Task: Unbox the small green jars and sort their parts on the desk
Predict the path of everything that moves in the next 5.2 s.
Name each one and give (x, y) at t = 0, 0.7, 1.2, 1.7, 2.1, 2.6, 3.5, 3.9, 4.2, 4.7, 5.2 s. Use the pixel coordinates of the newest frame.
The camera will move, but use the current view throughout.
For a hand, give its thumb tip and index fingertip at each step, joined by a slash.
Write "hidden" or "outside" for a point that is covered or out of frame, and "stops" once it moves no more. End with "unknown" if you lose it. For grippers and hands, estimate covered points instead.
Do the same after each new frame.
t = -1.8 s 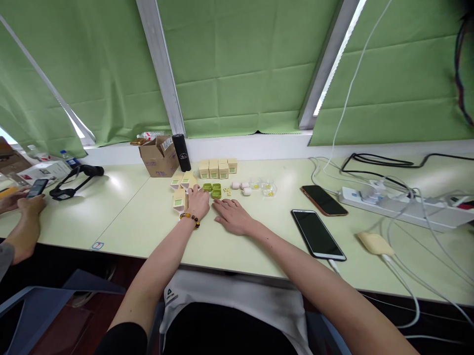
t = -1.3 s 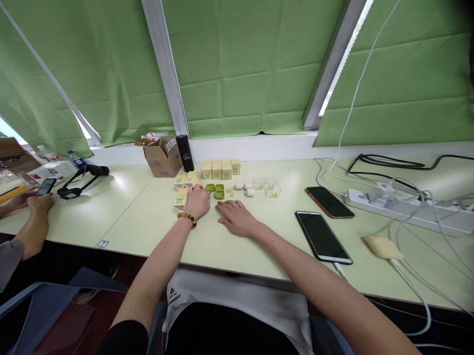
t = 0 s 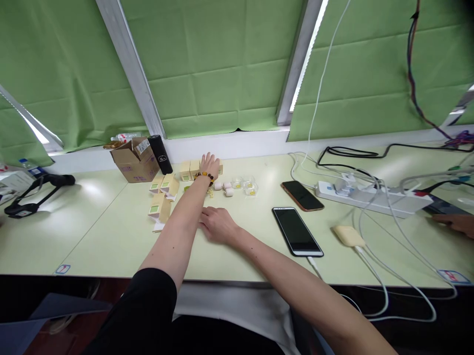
small yellow carton with green label: (220, 167) (213, 181) (207, 202) (210, 202) (205, 207) (205, 205) (207, 206) (208, 210) (211, 208) stops
left hand: (216, 172)/(218, 165) (206, 174)/(202, 169) (196, 198)/(195, 193) (199, 208)/(200, 210) (207, 208)/(201, 207) (208, 208)/(202, 199) (210, 217)/(207, 201) (208, 216)/(210, 204) (208, 218)/(213, 206) (211, 218)/(209, 201) (211, 215)/(208, 203)
right hand: (200, 224)/(200, 222) (217, 196)/(216, 200) (213, 203)/(210, 198) (210, 210)/(214, 201) (218, 205)/(214, 205) (224, 201)/(221, 199) (213, 208)/(210, 194) (214, 214)/(206, 195) (216, 217)/(208, 197) (217, 206)/(217, 189) (229, 194)/(230, 185)

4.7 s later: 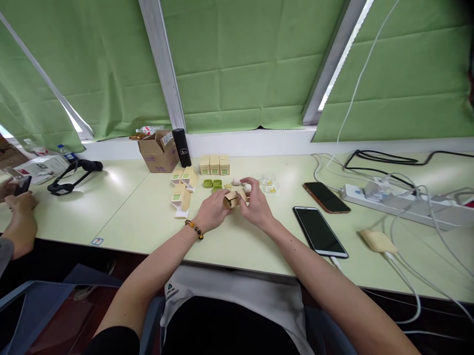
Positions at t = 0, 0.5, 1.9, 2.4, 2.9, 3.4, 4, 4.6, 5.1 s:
small yellow carton with green label: (232, 199) (234, 197) (230, 194) (217, 178) (212, 175) (222, 183) (236, 178) (234, 173) (231, 179)
green jar cap: hidden hidden (236, 197) (247, 192) (231, 206) stops
clear plastic jar body: hidden hidden hidden (241, 192) (231, 212) stops
left hand: (231, 209)/(230, 193) (231, 207)/(229, 196) (228, 204)/(235, 187) (215, 191)/(211, 172) (207, 181)/(205, 170) (215, 186)/(220, 177) (224, 191)/(225, 174) (230, 186)/(227, 172) (228, 193)/(225, 175)
right hand: (239, 198)/(241, 181) (252, 187)/(253, 179) (238, 195)/(240, 197) (250, 185)/(253, 188) (233, 202)/(234, 204) (234, 195)/(232, 192) (239, 184)/(239, 183) (236, 178)/(235, 179) (234, 183)/(234, 181)

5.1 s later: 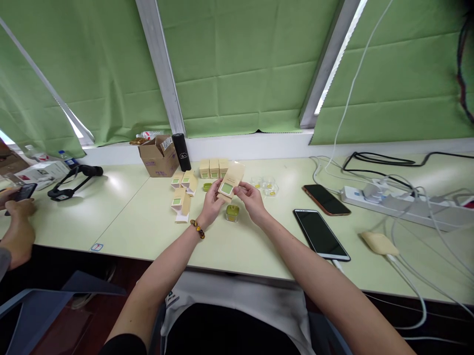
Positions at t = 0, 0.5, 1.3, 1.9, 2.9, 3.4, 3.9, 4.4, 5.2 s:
small yellow carton with green label: (231, 182) (234, 182) (235, 185) (234, 185) (229, 192) (157, 181) (163, 201) (167, 201) (170, 200)
left hand: (228, 197)/(225, 179) (231, 194)/(227, 182) (227, 190)/(225, 184) (229, 191)/(227, 190) (223, 196)/(221, 194) (155, 186)/(145, 184) (168, 204)/(157, 199) (171, 203)/(162, 200) (180, 183)/(178, 180)

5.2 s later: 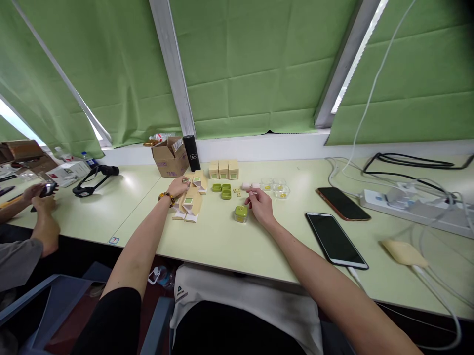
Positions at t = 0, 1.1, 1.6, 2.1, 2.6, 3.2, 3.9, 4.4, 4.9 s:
green jar cap: (241, 211) (243, 199) (235, 190) (241, 189) (245, 187) (235, 191) (238, 198) (239, 201) (238, 204)
clear plastic jar body: (241, 218) (244, 204) (239, 191) (242, 193) (245, 194) (241, 191) (234, 199) (236, 204) (238, 209)
left hand: (190, 183)/(188, 180) (246, 205)/(244, 196) (235, 192)/(232, 187) (226, 186)/(234, 189) (232, 191)/(234, 191) (239, 196)/(235, 191) (239, 205)/(239, 192) (240, 210)/(240, 197) (243, 209)/(241, 202)
right hand: (248, 190)/(247, 193) (251, 188)/(249, 191) (237, 202)/(243, 187) (244, 194)/(249, 184) (252, 189)/(246, 188) (238, 202)/(241, 187) (243, 196)/(240, 197) (242, 198)/(239, 198) (241, 199)/(241, 197)

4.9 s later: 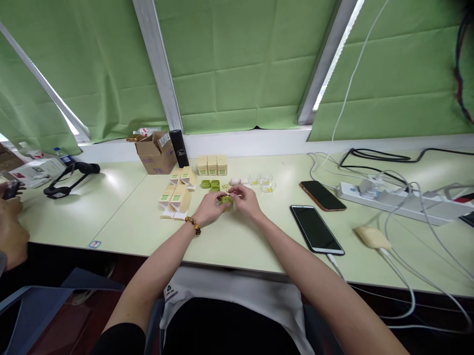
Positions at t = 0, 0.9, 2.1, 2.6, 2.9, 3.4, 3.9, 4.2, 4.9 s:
green jar cap: (227, 200) (213, 181) (213, 184) (213, 183) (214, 184) (219, 189) (225, 190) (231, 186) (226, 188)
clear plastic jar body: (227, 205) (233, 188) (260, 186) stops
small white jar insert: hidden (216, 183) (216, 185) (216, 185) (217, 185) (222, 187) (226, 187) stops
left hand: (232, 204)/(230, 198) (208, 178)/(211, 182) (210, 179)/(214, 183) (210, 179)/(215, 183) (210, 179)/(214, 184) (214, 180)/(223, 187) (223, 186)/(222, 184) (224, 191)/(221, 180) (227, 192)/(222, 180)
right hand: (230, 195)/(230, 193) (231, 196)/(235, 182) (264, 187)/(258, 187) (265, 191)/(258, 190) (262, 186)/(257, 177) (224, 194)/(222, 180) (225, 195)/(227, 183) (226, 192)/(227, 179) (232, 187)/(233, 183)

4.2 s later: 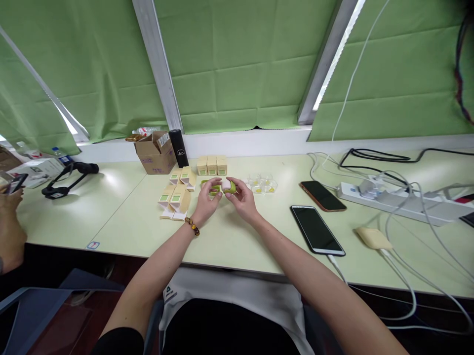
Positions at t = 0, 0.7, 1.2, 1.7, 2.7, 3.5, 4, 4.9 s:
green jar cap: (231, 186) (226, 188) (219, 190) (220, 190) (219, 191) (219, 191) (222, 189) (217, 184)
small white jar insert: (226, 184) (227, 186) (226, 189) (227, 190) (225, 191) (228, 189) (240, 179) (244, 179)
right hand: (225, 192)/(227, 179) (232, 187)/(233, 183) (228, 193)/(224, 183) (228, 196)/(223, 188) (227, 195)/(221, 187) (228, 192)/(226, 187) (243, 178)/(241, 177) (241, 182)/(248, 172)

